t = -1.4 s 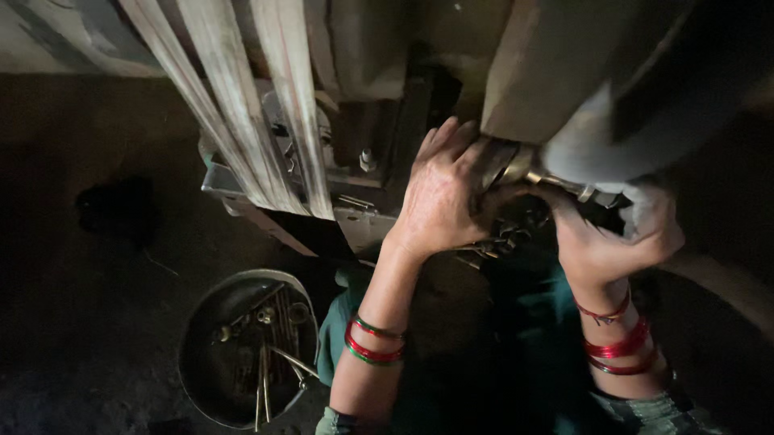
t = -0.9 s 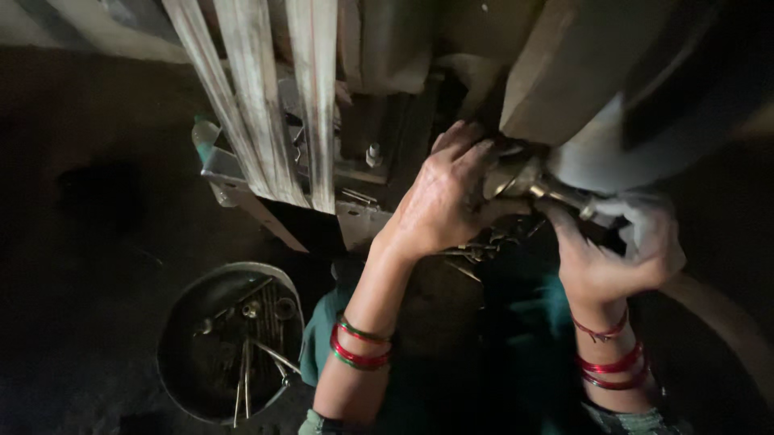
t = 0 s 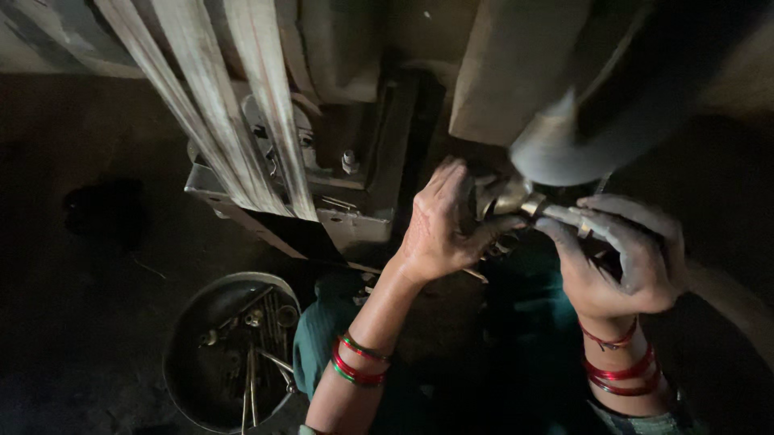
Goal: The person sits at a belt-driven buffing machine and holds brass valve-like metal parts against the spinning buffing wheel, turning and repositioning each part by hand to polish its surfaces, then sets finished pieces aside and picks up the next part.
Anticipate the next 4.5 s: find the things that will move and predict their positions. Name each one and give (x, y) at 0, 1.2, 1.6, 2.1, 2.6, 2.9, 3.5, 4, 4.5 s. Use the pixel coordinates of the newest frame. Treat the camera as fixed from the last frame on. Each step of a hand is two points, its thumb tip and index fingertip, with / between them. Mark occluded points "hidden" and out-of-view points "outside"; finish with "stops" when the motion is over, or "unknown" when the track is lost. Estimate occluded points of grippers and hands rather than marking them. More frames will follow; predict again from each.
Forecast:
brass valve-like part: (505, 198) (498, 180) (501, 197) (501, 186) (506, 182) (503, 172) (520, 174) (498, 206) (493, 348)
threaded metal holding rod: (574, 220) (581, 193) (578, 215) (574, 201) (577, 196) (582, 190) (599, 189) (564, 229) (542, 432)
left hand: (517, 224)/(482, 185) (518, 197)/(484, 162) (507, 222)/(478, 175) (503, 213)/(471, 163) (525, 210)/(491, 169) (524, 199)/(495, 157) (536, 198)/(502, 157) (507, 247)/(487, 193) (498, 365)/(492, 313)
right hand: (542, 215)/(588, 210) (540, 190)/(594, 181) (541, 213)/(592, 209) (543, 198)/(596, 194) (549, 193)/(591, 195) (547, 194)/(592, 187) (569, 196)/(618, 181) (535, 242)/(589, 235) outside

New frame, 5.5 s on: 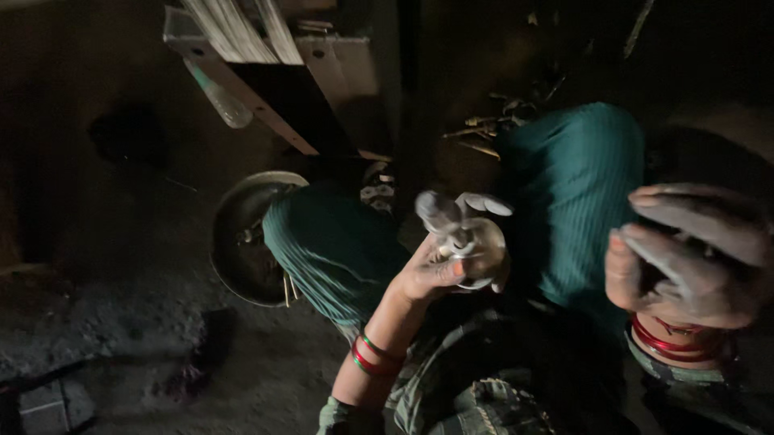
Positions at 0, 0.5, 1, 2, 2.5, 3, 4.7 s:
brass valve-like part: (474, 251) (495, 275) (522, 278) (485, 252) (430, 210) (430, 210) (432, 181)
threaded metal holding rod: (443, 217) (494, 245) (548, 273) (675, 214) (536, 247) (527, 247) (563, 216)
left hand: (456, 272)/(490, 261) (515, 296)/(516, 252) (543, 302)/(524, 244) (513, 261)/(496, 227) (393, 216)/(430, 195) (393, 226)/(424, 194) (418, 190)/(453, 171)
right hand: (621, 237)/(641, 228) (527, 265)/(517, 253) (583, 275)/(559, 262) (682, 247)/(671, 241) (565, 258)/(577, 240) (554, 262)/(564, 246) (573, 239)/(585, 228)

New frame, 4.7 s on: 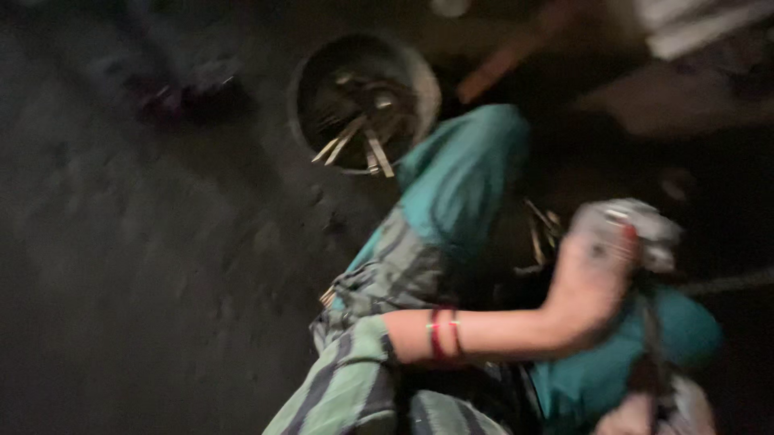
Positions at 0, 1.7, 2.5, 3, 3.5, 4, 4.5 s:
brass valve-like part: (639, 232) (715, 227) (709, 275) outside outside outside outside
left hand: (632, 226)/(652, 243) (752, 245)/(731, 234) (703, 281)/(729, 232) (762, 205)/outside outside outside (770, 146)/outside
right hand: (647, 363)/(651, 365) (739, 290)/outside (688, 306)/(703, 312) outside outside outside outside

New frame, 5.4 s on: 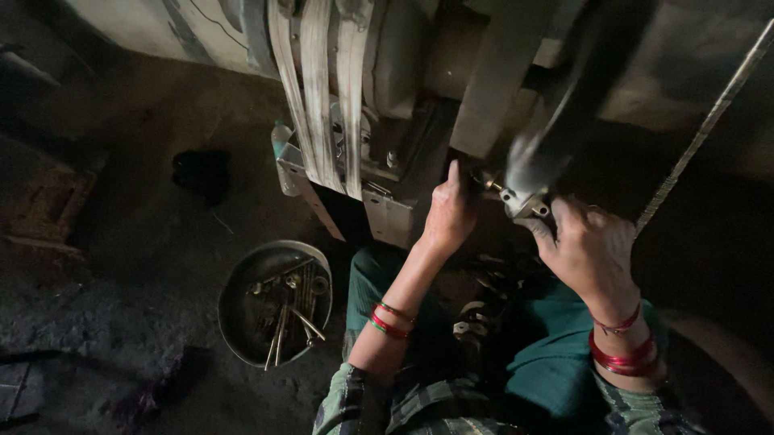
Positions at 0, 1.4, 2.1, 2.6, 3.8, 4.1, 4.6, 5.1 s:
brass valve-like part: (520, 199) (516, 202) (511, 203) (514, 212) (504, 193) (513, 199) (512, 188) (532, 204)
left hand: (478, 194)/(461, 158) (472, 197)/(467, 158) (487, 196)/(478, 166) (497, 222)/(464, 179) (489, 194)/(468, 161) (502, 204)/(481, 163) (508, 188)/(486, 157) (516, 216)/(487, 166)
right hand: (520, 221)/(560, 226) (514, 218)/(553, 226) (512, 221)/(538, 210) (500, 228)/(545, 231) (499, 210)/(521, 197) (510, 214)/(535, 201) (513, 207)/(533, 196) (540, 223)/(581, 239)

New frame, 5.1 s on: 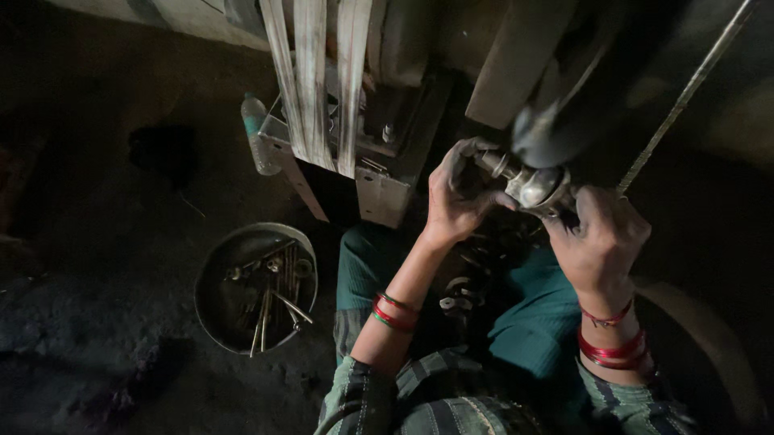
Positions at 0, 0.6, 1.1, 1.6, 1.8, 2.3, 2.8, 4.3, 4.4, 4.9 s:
brass valve-like part: (532, 184) (544, 171) (550, 160) (547, 158) (552, 162) (546, 159) (541, 159) (548, 164) (548, 166) (545, 171)
left hand: (516, 196)/(488, 143) (532, 181)/(503, 144) (538, 163)/(507, 130) (542, 162)/(508, 130) (537, 172)/(507, 137) (538, 167)/(505, 130) (528, 155)/(504, 125) (529, 163)/(509, 130) (531, 164)/(511, 132) (523, 175)/(496, 148)
right hand: (537, 202)/(580, 218) (565, 180)/(584, 172) (555, 168)/(576, 166) (553, 170)/(575, 161) (557, 181)/(583, 174) (551, 179)/(568, 166) (530, 182)/(549, 157) (538, 188)/(548, 161) (538, 186)/(549, 161) (531, 205)/(550, 152)

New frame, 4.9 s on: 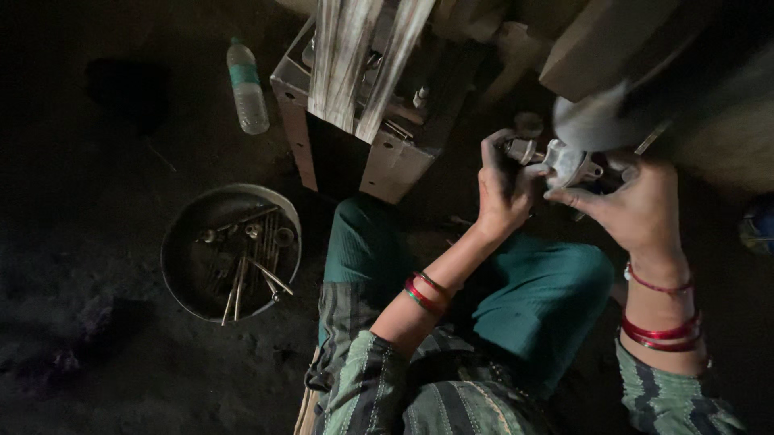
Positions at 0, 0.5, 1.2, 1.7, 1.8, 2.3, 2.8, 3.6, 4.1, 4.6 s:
brass valve-like part: (565, 163) (578, 150) (582, 149) (592, 152) (593, 154) (585, 150) (585, 168) (582, 156) (583, 167) (593, 160)
left hand: (537, 165)/(517, 135) (545, 152)/(531, 124) (553, 160)/(534, 133) (566, 162)/(540, 140) (567, 165)/(540, 140) (561, 162)/(537, 134) (563, 168)/(536, 124) (559, 141)/(540, 106) (563, 165)/(528, 126) (566, 158)/(531, 133)
right hand: (551, 195)/(577, 145) (568, 175)/(593, 135) (579, 173)/(597, 132) (592, 182)/(606, 130) (593, 186)/(605, 133) (585, 178)/(608, 120) (558, 186)/(601, 172) (559, 169)/(594, 174) (557, 200)/(618, 171) (574, 185)/(603, 162)

